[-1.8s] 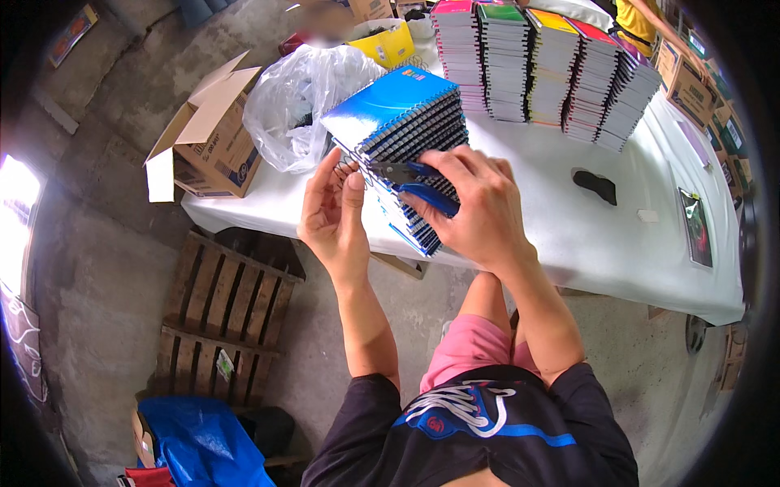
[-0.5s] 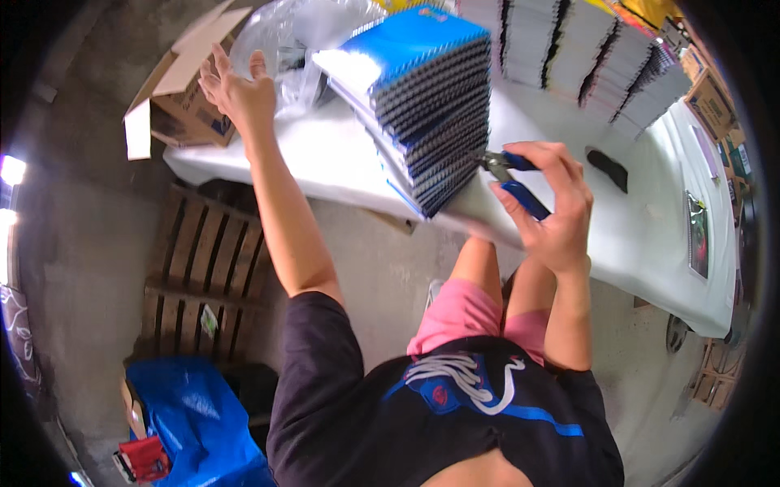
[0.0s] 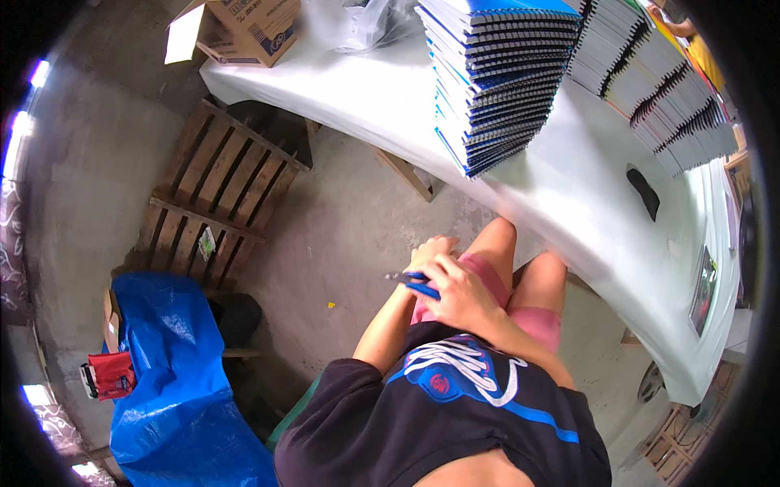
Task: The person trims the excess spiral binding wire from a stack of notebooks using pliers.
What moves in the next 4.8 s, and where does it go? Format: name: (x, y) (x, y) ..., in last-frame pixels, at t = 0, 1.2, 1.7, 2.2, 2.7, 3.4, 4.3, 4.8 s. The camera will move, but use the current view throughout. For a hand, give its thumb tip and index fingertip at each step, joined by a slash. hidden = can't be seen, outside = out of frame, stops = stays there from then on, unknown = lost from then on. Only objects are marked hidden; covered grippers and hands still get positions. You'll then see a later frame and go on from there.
blue-handled pliers: (414, 282) (518, 93) (494, 91) (502, 93) (485, 98) (484, 99) (479, 106) (478, 109)
stack of blue spiral notebooks: (497, 75) (497, 75) (508, 38) (505, 39) stops
left hand: (454, 253)/(451, 247) outside outside outside outside outside outside outside
right hand: (414, 293)/(419, 271) (496, 116)/(509, 67) (477, 101)/(489, 63) (488, 112)/(515, 69) (476, 110)/(475, 91) (470, 105)/(472, 93) (461, 118)/(482, 86) (463, 112)/(470, 94)

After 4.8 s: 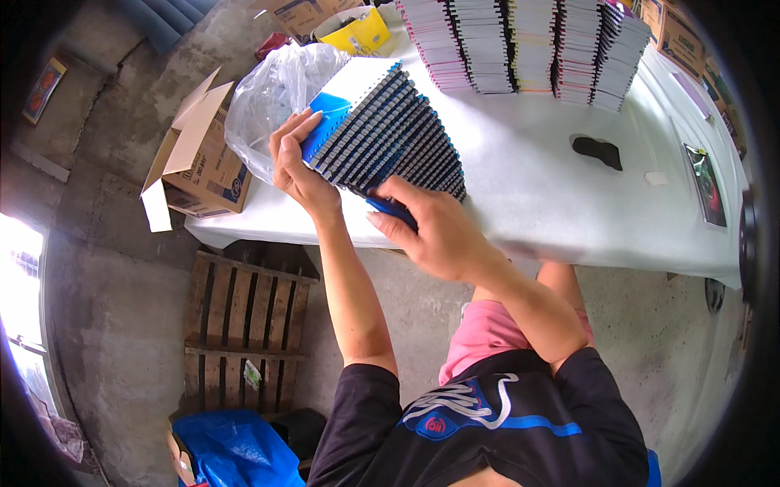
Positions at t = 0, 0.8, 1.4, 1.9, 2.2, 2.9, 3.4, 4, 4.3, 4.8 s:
blue-handled pliers: (388, 207) (392, 211) (394, 197) (389, 199) (393, 201) (397, 206) (402, 211) (413, 219) (418, 218) (408, 216)
left hand: (282, 142)/(318, 116) (277, 144)/(315, 116) (271, 140)/(310, 116) (270, 141)/(310, 115) (274, 140)/(313, 115) (275, 139)/(314, 113) (280, 141)/(317, 114) (274, 139)/(314, 113) (272, 137)/(312, 113) (273, 136)/(301, 111)
right hand: (375, 219)/(377, 196) (378, 229)/(383, 204) (391, 215)/(395, 176) (386, 212)/(390, 185) (393, 211)/(398, 195) (398, 224)/(398, 189) (405, 224)/(409, 203) (409, 231)/(412, 219) (414, 232)/(420, 202) (406, 229)/(411, 212)

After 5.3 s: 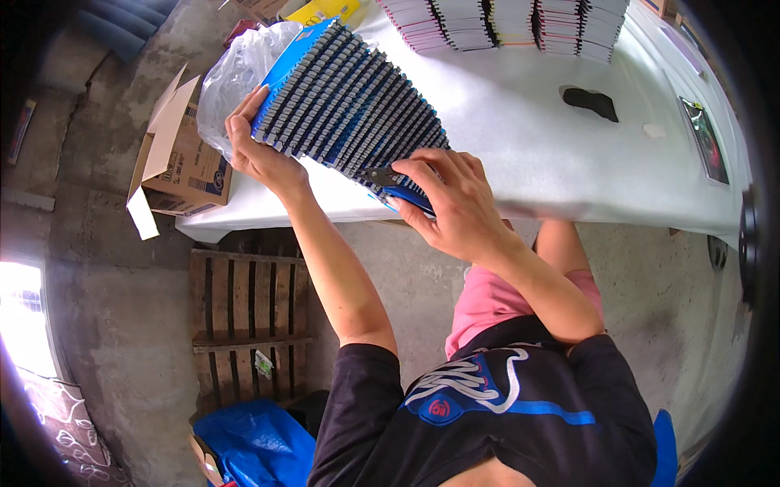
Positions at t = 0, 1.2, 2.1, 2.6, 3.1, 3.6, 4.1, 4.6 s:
blue-handled pliers: (400, 186) (395, 194) (402, 193) (416, 196) (411, 216) (410, 203) (412, 223) (409, 209)
right hand: (398, 203)/(400, 168) (390, 211)/(393, 197) (396, 199)/(400, 199) (413, 210)/(414, 181) (399, 214)/(405, 207) (408, 221)/(412, 191) (407, 207)/(412, 214) (405, 221)/(412, 198)

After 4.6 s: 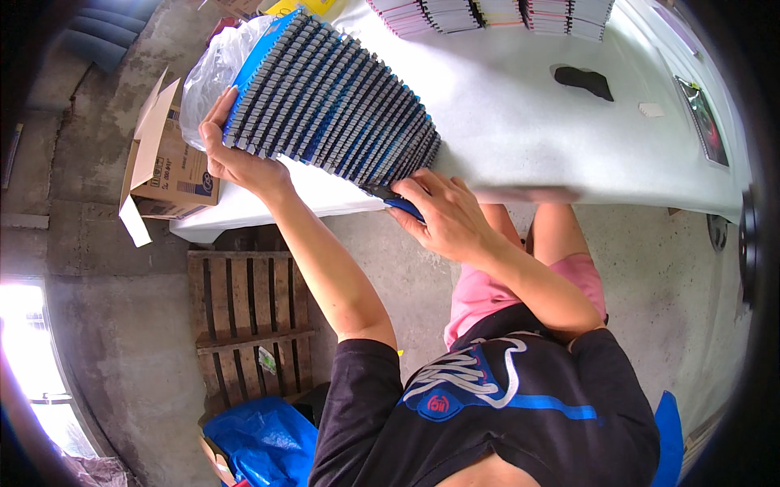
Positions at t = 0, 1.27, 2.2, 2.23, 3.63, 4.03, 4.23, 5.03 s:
blue-handled pliers: (397, 200) (412, 210) (416, 210) (416, 211) (419, 211) (419, 227) (422, 212) (415, 205)
right hand: (395, 212)/(400, 188) (408, 220)/(413, 193) (413, 222)/(414, 193) (413, 221)/(414, 194) (415, 223)/(417, 196) (409, 222)/(408, 216) (415, 221)/(421, 199) (420, 220)/(418, 201)

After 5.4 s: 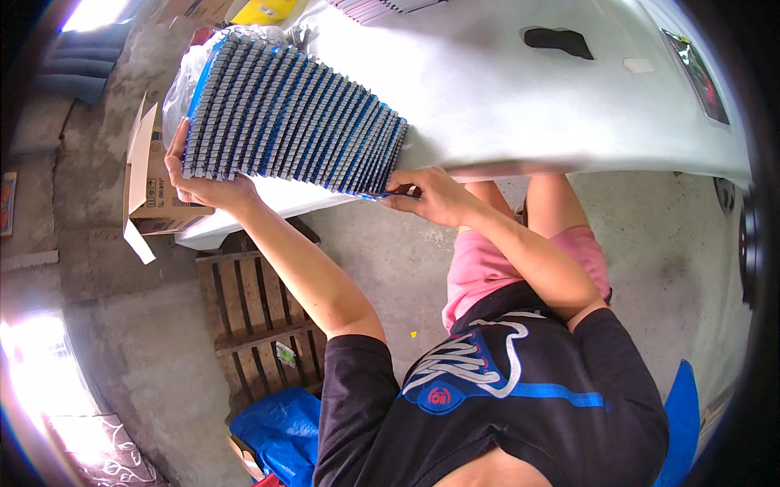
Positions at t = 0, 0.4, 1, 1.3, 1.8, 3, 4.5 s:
blue-handled pliers: (397, 192) (392, 192) (403, 192) (401, 192) (398, 197) (405, 192) (414, 201)
right hand: (387, 205)/(390, 194) (387, 203)/(386, 195) (404, 203)/(395, 179) (402, 204)/(392, 180) (398, 207)/(389, 185) (398, 203)/(398, 192) (418, 209)/(409, 186)

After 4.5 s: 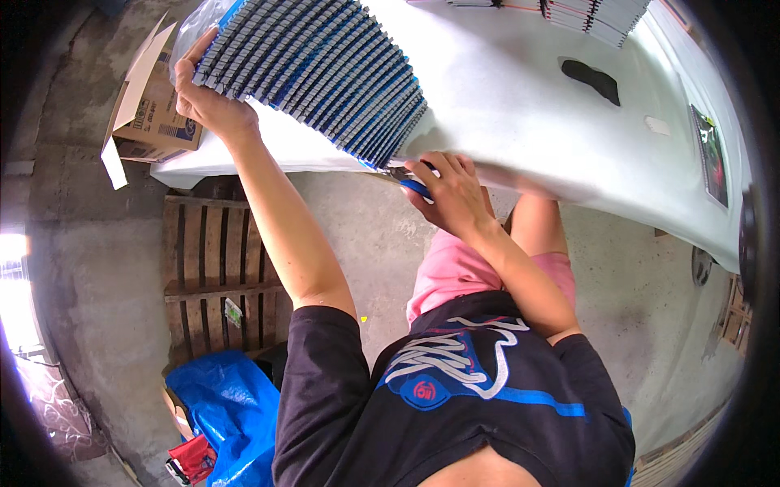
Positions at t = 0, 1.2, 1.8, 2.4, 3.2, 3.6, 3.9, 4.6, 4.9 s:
blue-handled pliers: (412, 181) (416, 178) (412, 174) (406, 162) (414, 188) (409, 186) (412, 185) (590, 142) (587, 133)
stack of blue spiral notebooks: (317, 71) (317, 71) (317, 74) (319, 73) (318, 71) (318, 69) (319, 69) (323, 55) (323, 55)
left hand: (175, 72)/(208, 33) (177, 70)/(207, 33) (177, 69)/(208, 32) (180, 71)/(211, 34) (178, 69)/(211, 33) (178, 71)/(209, 33) (179, 70)/(209, 32) (154, 83)/(166, 34) (171, 79)/(229, 23)
right hand: (413, 191)/(411, 166) (418, 187)/(418, 165) (417, 186)/(409, 167) (413, 172)/(412, 161) (412, 199)/(412, 173) (406, 197)/(407, 175) (405, 189)/(404, 186) (571, 147)/(582, 126) (561, 129)/(579, 99)

